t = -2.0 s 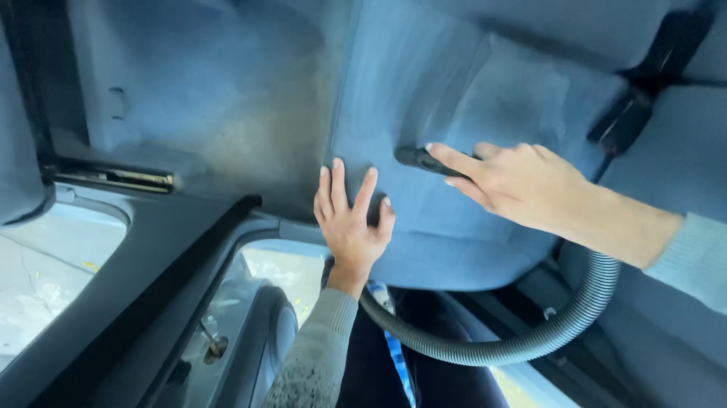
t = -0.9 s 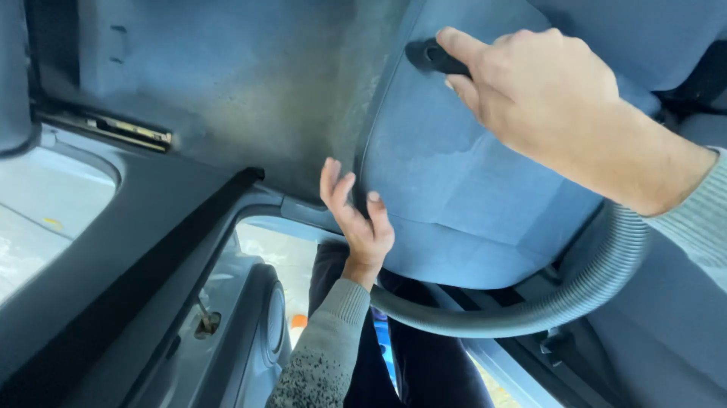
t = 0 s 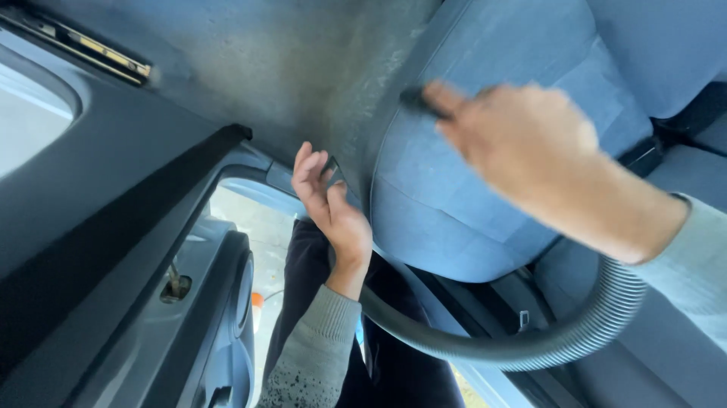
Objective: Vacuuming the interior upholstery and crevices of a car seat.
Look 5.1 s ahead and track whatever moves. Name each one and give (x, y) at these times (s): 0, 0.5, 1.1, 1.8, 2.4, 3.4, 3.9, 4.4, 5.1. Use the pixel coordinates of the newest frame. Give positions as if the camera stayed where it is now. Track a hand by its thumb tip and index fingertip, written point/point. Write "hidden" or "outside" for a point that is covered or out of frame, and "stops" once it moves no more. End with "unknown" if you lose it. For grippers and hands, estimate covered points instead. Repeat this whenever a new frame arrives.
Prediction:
grey ribbed vacuum hose with black nozzle: (432, 107) (416, 190) (425, 209) (495, 161) (495, 183) (466, 227) (640, 340) (470, 231) (477, 179)
left hand: (337, 184)/(319, 153) (334, 183)/(325, 155) (334, 183)/(337, 163) (336, 186)/(345, 170) (335, 180)/(348, 170) (353, 207)/(365, 202) (506, 341)/(529, 368) (521, 184)/(534, 158) (509, 139)/(521, 142)
right hand: (441, 134)/(431, 93) (414, 212)/(391, 171) (419, 232)/(402, 195) (490, 174)/(499, 134) (490, 198)/(493, 164) (459, 243)/(458, 198) (713, 372)/(600, 318) (709, 338)/(644, 262) (614, 276)/(647, 242)

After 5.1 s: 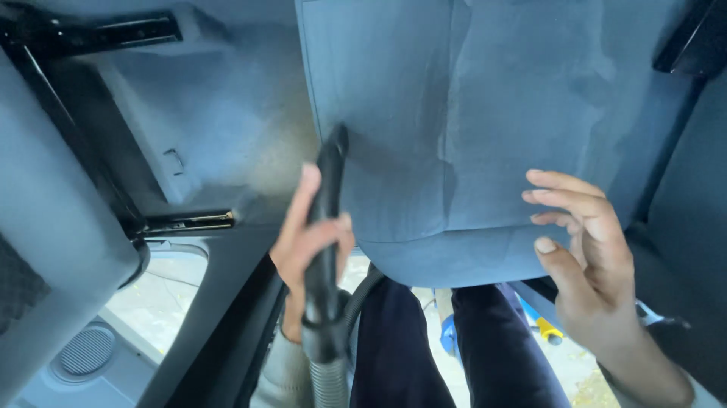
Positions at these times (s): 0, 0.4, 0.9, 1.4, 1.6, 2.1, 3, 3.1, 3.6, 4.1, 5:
grey ribbed vacuum hose with black nozzle: (323, 258) (315, 225) (345, 254) (334, 263) (318, 143) (339, 197) (378, 245) (374, 257) (380, 180) (395, 130) (413, 205)
left hand: (345, 210)/(338, 217) (343, 180)/(341, 175) (375, 208)/(367, 210) (355, 226)/(338, 173) (357, 100)/(351, 102) (370, 131)/(366, 140) (399, 203)/(409, 197) (390, 208)/(397, 192) (417, 127)/(418, 69) (439, 85)/(442, 84) (449, 177)/(466, 167)
right hand: (541, 241)/(540, 199) (538, 229)/(538, 182) (541, 236)/(539, 193) (551, 236)/(541, 198) (553, 229)/(545, 191) (567, 238)/(558, 214) (582, 247)/(572, 200) (584, 249)/(578, 209) (586, 250)/(570, 207) (599, 242)/(582, 201) (612, 233)/(601, 194)

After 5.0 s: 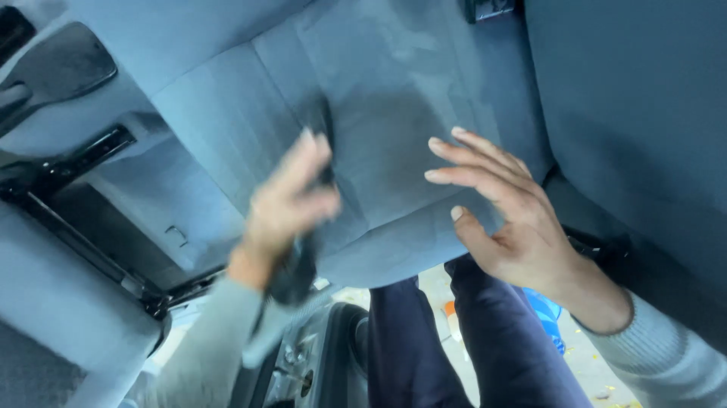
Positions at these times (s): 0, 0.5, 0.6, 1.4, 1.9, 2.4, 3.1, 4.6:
grey ribbed vacuum hose with black nozzle: (304, 232) (323, 239) (297, 182) (322, 160) (349, 214) (371, 245) (389, 215) (407, 270)
left hand: (335, 198)/(337, 187) (336, 198)/(340, 197) (329, 158)/(335, 146) (351, 140)/(351, 131) (370, 185)/(371, 178) (382, 211)/(389, 221) (403, 163)/(415, 149) (427, 221)/(437, 220)
right hand: (459, 212)/(432, 183) (457, 203)/(434, 172) (457, 203)/(433, 171) (459, 194)/(435, 161) (457, 195)/(436, 161) (461, 197)/(442, 159) (490, 156)/(491, 104) (570, 58)/(515, 23)

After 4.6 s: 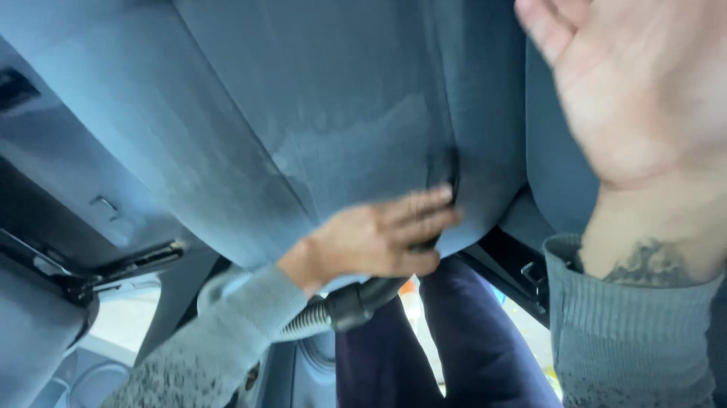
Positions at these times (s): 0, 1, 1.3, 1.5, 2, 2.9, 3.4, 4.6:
grey ribbed vacuum hose with black nozzle: (398, 272) (387, 229) (367, 181) (390, 276) (365, 185) (381, 256) (331, 210) (296, 251)
left hand: (428, 216)/(440, 217) (415, 191)/(421, 190) (394, 165)/(402, 156) (410, 239)/(414, 248) (407, 163)/(419, 121) (405, 222)/(430, 214) (367, 177)/(379, 158) (332, 225)/(344, 216)
right hand: (708, 16)/outside (543, 145)/(530, 97) (538, 156)/(529, 109) (550, 162)/(546, 110) (519, 201)/(506, 160) (554, 215)/(557, 162) (542, 222)/(534, 171) (552, 207)/(552, 154)

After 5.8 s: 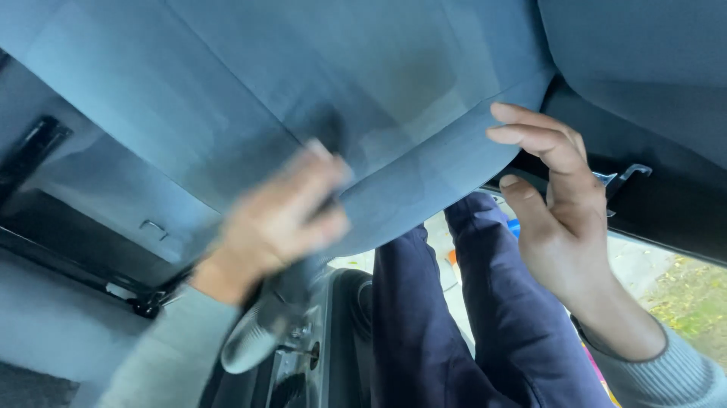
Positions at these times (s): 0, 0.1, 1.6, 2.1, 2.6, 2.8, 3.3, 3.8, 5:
grey ribbed vacuum hose with black nozzle: (307, 252) (318, 251) (368, 194) (402, 227) (448, 252) (361, 307) (379, 328) (380, 368) (414, 350)
left hand: (346, 225)/(347, 209) (342, 209)/(339, 215) (410, 173)/(423, 171) (440, 200)/(453, 152) (448, 206)/(451, 194) (357, 263)/(357, 262) (367, 297)/(368, 297) (361, 334)/(356, 334) (408, 308)/(398, 316)
right hand: (511, 188)/(492, 142) (515, 175)/(500, 134) (548, 174)/(518, 127) (554, 171)/(566, 113) (552, 184)/(539, 147) (558, 192)/(544, 163) (533, 240)/(510, 223) (460, 290)/(426, 286) (456, 273)/(422, 268)

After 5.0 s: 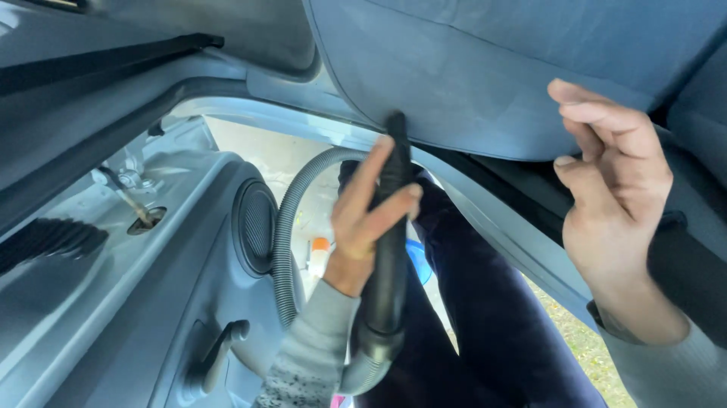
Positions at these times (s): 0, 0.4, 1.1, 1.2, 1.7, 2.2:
grey ribbed vacuum hose with black nozzle: (390, 249) (398, 240) (417, 235) (374, 212) (504, 224) (524, 207)
left hand: (417, 197)/(416, 188) (425, 195)/(416, 143) (445, 172)/(429, 121) (385, 142)/(383, 127) (493, 155)/(499, 137) (531, 155)/(559, 137)
right hand: (567, 163)/(573, 111) (580, 158)/(587, 109) (591, 146)/(599, 97) (593, 148)/(605, 95) (607, 149)/(600, 106) (705, 157)/(715, 92)

